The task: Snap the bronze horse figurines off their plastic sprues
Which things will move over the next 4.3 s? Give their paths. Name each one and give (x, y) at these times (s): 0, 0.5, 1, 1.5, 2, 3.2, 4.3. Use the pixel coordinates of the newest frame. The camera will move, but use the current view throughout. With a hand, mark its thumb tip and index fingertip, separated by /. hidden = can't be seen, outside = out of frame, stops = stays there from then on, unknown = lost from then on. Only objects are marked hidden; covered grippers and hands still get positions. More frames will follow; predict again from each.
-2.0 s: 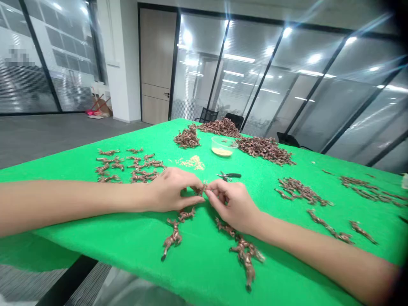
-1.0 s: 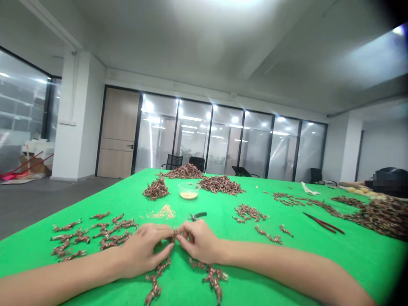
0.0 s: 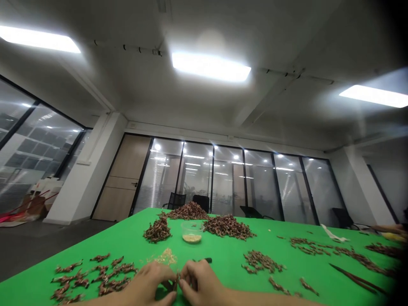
bronze horse figurine: (177, 279) (181, 275) (182, 272) (179, 277) stops
left hand: (169, 297)/(177, 286) (180, 291)/(182, 285) (180, 290)/(183, 279) (181, 293)/(183, 287) (181, 292)/(184, 282) (181, 290)/(181, 285) (183, 289)/(184, 286)
right hand: (182, 293)/(184, 287) (184, 280)/(185, 285) (181, 277)/(186, 290) (185, 277)/(184, 285) (183, 277)/(185, 288) (184, 281)/(186, 291) (188, 280)/(186, 289)

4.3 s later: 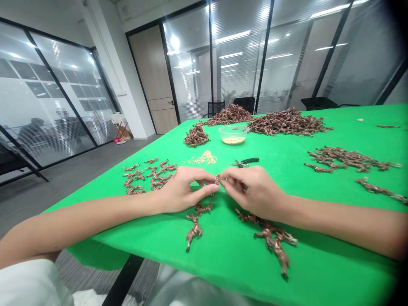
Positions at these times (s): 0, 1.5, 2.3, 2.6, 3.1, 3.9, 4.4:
bronze horse figurine: (216, 181) (214, 178) (216, 180) (215, 180) (216, 179) (214, 195) (212, 199)
left hand: (218, 191)/(220, 187) (217, 190)/(218, 182) (219, 193)/(218, 186) (219, 193)/(216, 182) (212, 184)/(219, 175) (208, 186)/(221, 176) (202, 185)/(214, 189)
right hand: (224, 182)/(223, 188) (223, 180)/(221, 182) (222, 180)/(224, 185) (220, 182)/(225, 190) (214, 187)/(224, 193) (220, 184)/(224, 189) (223, 194)/(223, 198)

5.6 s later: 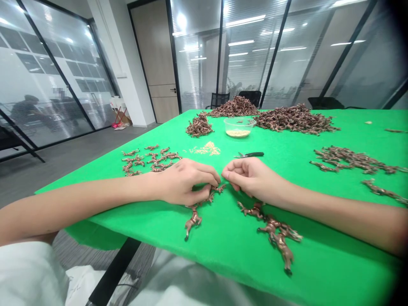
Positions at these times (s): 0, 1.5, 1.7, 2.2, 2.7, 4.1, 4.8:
right hand: (218, 178)/(226, 182) (223, 185)/(229, 191) stops

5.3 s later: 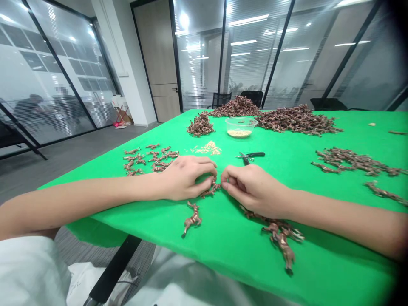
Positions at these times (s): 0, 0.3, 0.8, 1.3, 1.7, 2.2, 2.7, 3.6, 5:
bronze horse figurine: (214, 186) (219, 177) (219, 171) (221, 168) (221, 169) (221, 171) (221, 172) (216, 166) (218, 170)
left hand: (213, 180)/(217, 180) (216, 184)/(226, 177) (226, 185)/(227, 175) (225, 180)/(225, 176) (225, 182)/(223, 182) (225, 185)/(220, 184) (224, 186)/(217, 179) (222, 176)/(222, 166) (220, 176)/(220, 173)
right hand: (225, 185)/(227, 189) (227, 172)/(229, 178) (230, 165)/(229, 169) (229, 173)/(227, 174) (229, 173)/(228, 176) (229, 175)/(229, 181) (225, 175)/(228, 181) (223, 168)/(227, 175) (217, 176)/(224, 179)

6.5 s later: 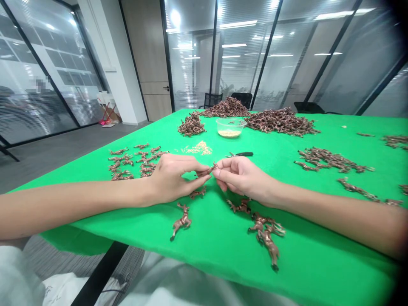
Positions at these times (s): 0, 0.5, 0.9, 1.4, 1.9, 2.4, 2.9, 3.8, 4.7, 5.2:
bronze horse figurine: (207, 172) (206, 172) (206, 171) (207, 169) (207, 169) (210, 170) (212, 166) (212, 168) (211, 175) (204, 161)
left hand: (210, 177)/(209, 174) (208, 176)/(208, 175) (208, 175)/(208, 173) (209, 174)/(208, 172) (208, 175)/(207, 174) (211, 181)/(212, 173) (213, 177)/(212, 170) (209, 175)/(218, 174) (208, 183)/(208, 183) (204, 171)/(207, 173)
right hand: (206, 177)/(218, 183) (206, 177)/(217, 182) (208, 176)/(218, 182) (211, 173)/(222, 182) (206, 174)/(215, 176) (216, 171)/(217, 173) (218, 168)/(219, 172) (214, 177)/(217, 180) (214, 183)/(222, 186) (214, 184)/(217, 187)

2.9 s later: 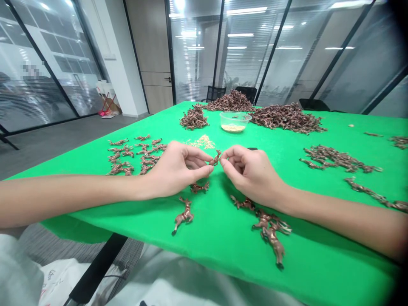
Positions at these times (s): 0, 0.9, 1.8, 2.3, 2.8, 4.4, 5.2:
bronze horse figurine: (215, 160) (216, 162) (214, 170) (207, 155) (184, 100) (188, 111) (182, 128)
left hand: (217, 172)/(216, 164) (212, 169)/(222, 169) (211, 177)/(210, 178) (208, 165)/(210, 167) (184, 105)/(184, 103) (192, 113)/(187, 112) (183, 133)/(177, 128)
right hand: (221, 163)/(223, 167) (218, 172)/(221, 175) (217, 178)/(225, 182) (217, 179)/(220, 182) stops

